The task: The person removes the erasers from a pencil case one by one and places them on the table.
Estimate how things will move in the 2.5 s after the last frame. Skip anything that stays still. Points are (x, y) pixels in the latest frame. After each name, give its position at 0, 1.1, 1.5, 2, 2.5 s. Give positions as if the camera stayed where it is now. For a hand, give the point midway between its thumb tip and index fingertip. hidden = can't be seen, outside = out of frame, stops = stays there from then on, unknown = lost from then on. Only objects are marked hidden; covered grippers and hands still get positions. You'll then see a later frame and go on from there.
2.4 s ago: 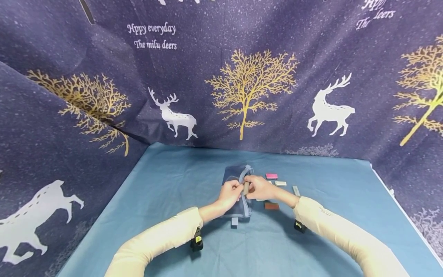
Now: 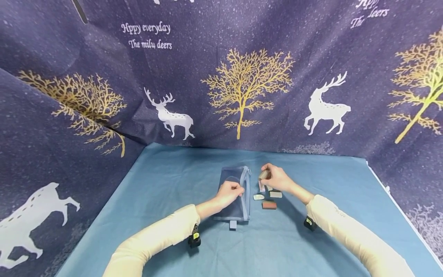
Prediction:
tan eraser: (264, 175) (277, 169) (280, 168) (283, 168) hidden
right hand: (261, 176) (275, 170) (278, 169) (282, 168) unknown

